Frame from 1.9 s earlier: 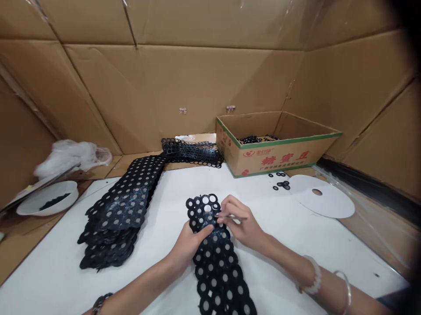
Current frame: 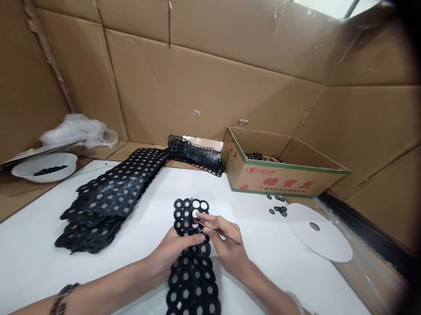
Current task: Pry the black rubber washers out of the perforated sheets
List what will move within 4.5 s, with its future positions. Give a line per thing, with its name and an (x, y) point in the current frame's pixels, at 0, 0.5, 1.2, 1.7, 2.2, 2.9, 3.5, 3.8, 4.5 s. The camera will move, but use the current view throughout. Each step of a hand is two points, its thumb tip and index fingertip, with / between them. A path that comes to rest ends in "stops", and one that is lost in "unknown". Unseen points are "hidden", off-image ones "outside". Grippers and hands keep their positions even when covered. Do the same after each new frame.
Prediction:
black perforated rubber washer sheet: (193, 261) (189, 261) (190, 263) (196, 265) (194, 270) (200, 279) (198, 281) (193, 277) (194, 281)
metal tweezers: (219, 233) (214, 253) (220, 251) (233, 220) (213, 260) (227, 247) (225, 223) (216, 251) (209, 251)
left hand: (204, 232)/(201, 223) (200, 231)/(199, 227) (205, 239)/(202, 228) (201, 238)/(198, 228) (198, 230)/(196, 223) (205, 242)/(204, 232) (199, 235)/(207, 243) (201, 227)/(202, 216) (206, 238)/(205, 217)
right hand: (206, 230)/(208, 240) (208, 242)/(206, 252) (211, 235)/(207, 244) (224, 217)/(223, 225) (207, 245)/(206, 257) (216, 234)/(212, 241) (214, 221)/(212, 230) (206, 239)/(201, 241) (204, 236)/(198, 242)

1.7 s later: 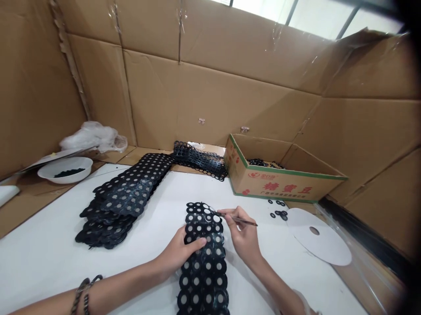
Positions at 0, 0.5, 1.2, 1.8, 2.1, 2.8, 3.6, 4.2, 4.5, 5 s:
black perforated rubber washer sheet: (204, 261) (202, 265) (208, 272) (206, 273) (201, 271) (202, 274) (198, 273) (199, 276) (201, 279) (205, 279)
metal tweezers: (237, 220) (219, 255) (232, 244) (230, 222) (222, 248) (215, 248) (225, 238) (217, 252) (217, 253) (216, 246)
left hand: (208, 235)/(205, 227) (205, 229)/(202, 223) (212, 238)/(210, 231) (206, 232)/(214, 240) (208, 226)/(208, 216) (213, 235)/(211, 217) (210, 234)/(206, 221) (206, 234)/(205, 225) (208, 231)/(206, 226) (212, 230)/(209, 221)
right hand: (229, 216)/(228, 224) (214, 242)/(213, 253) (222, 232)/(218, 238) (220, 219)/(218, 228) (212, 237)/(208, 238) (210, 234)/(205, 239) (218, 227)/(218, 233) (209, 238)/(209, 248) (212, 237)/(210, 246) (214, 230)/(209, 236)

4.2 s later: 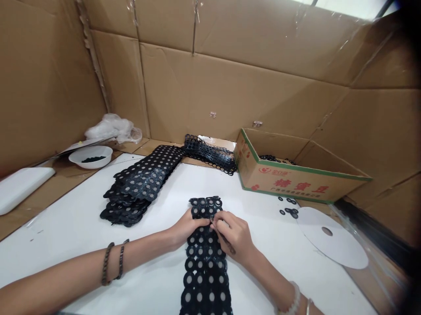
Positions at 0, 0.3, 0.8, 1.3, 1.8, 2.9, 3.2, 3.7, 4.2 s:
black perforated rubber washer sheet: (206, 256) (208, 259) (212, 260) (204, 254) (205, 252) stops
metal tweezers: (223, 237) (223, 238) (223, 232) (235, 216) (226, 234) (229, 228) (223, 233) (219, 230) (236, 213)
left hand: (214, 220)/(212, 213) (215, 218)/(214, 214) (219, 217)/(216, 210) (219, 218)/(217, 205) (219, 217)/(214, 197) (217, 219)/(212, 209) stops
right hand: (216, 224)/(216, 233) (219, 223)/(217, 231) (221, 217)/(216, 223) (229, 212)/(227, 219) (223, 223)/(219, 230) (222, 218)/(223, 227) (217, 221)/(216, 229) (217, 218)/(214, 224) (225, 209)/(224, 216)

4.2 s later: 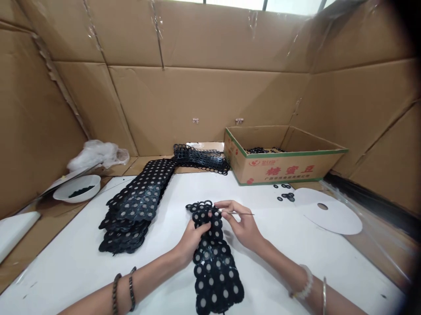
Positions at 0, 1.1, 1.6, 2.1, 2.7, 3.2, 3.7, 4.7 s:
black perforated rubber washer sheet: (214, 256) (218, 255) (219, 254) (218, 238) (214, 242) (214, 244) (216, 246) (211, 237)
metal tweezers: (236, 213) (226, 214) (250, 205) (355, 137) (238, 237) (235, 242) (228, 237) (236, 230)
left hand: (213, 218)/(211, 214) (223, 230)/(215, 217) (222, 232)/(215, 216) (216, 230)/(210, 217) (215, 219)/(212, 215) (216, 221)/(213, 217) (218, 224)/(214, 215) (216, 219)/(209, 203)
right hand: (224, 211)/(225, 218) (232, 210)/(227, 216) (243, 201)/(240, 205) (320, 140)/(320, 144) (229, 230)/(223, 225) (224, 231)/(223, 234) (221, 226)/(220, 232) (227, 225)/(225, 228)

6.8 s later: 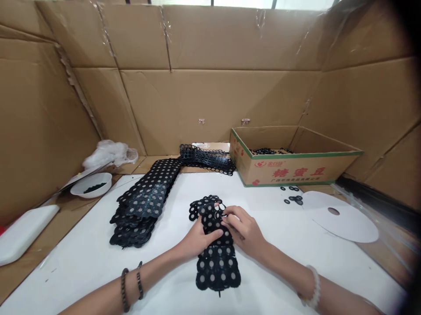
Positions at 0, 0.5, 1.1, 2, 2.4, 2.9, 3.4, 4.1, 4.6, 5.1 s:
black perforated rubber washer sheet: (215, 242) (216, 241) (214, 237) (216, 234) (216, 231) (216, 230) (218, 232) (218, 233) (212, 236) (212, 234)
metal tweezers: (232, 227) (235, 229) (249, 208) (232, 239) (234, 235) (234, 235) (237, 228) (244, 210) (240, 236) (237, 226)
left hand: (223, 228)/(220, 209) (223, 227)/(218, 206) (222, 224)/(218, 210) (218, 220)/(214, 213) (221, 224)/(217, 215) (220, 224)/(218, 217) (221, 230)/(220, 219) (223, 228)/(223, 218) (218, 226)/(223, 227) (221, 226)/(225, 224)
right hand: (227, 220)/(226, 225) (231, 222)/(225, 223) (238, 206)/(235, 211) (226, 228)/(224, 236) (227, 226)/(224, 230) (227, 226)/(228, 235) (228, 224)/(230, 232) (234, 207)/(231, 211) (227, 227)/(223, 231) (230, 223)/(226, 226)

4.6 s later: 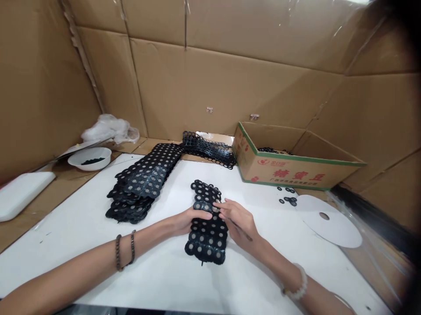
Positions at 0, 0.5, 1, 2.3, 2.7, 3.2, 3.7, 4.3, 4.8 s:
black perforated rubber washer sheet: (207, 222) (207, 220) (208, 220) (215, 221) (213, 220) (212, 219) (214, 222) (213, 213) (226, 173)
metal tweezers: (236, 225) (234, 216) (231, 235) (249, 191) (237, 216) (234, 238) (232, 226) (235, 202) hidden
left hand: (215, 213)/(219, 215) (218, 214)/(221, 213) (220, 214)/(217, 211) (219, 216)/(220, 212) (223, 219)/(222, 208) (224, 217)/(221, 208) (223, 222)/(221, 209) (224, 211)/(222, 199) (254, 133)/(217, 98)
right hand: (223, 215)/(220, 218) (228, 213)/(224, 215) (222, 218)/(221, 225) (240, 187)/(241, 195) (231, 213)/(228, 213) (223, 225)/(227, 234) (223, 218)/(226, 226) (236, 203)/(237, 209) unknown

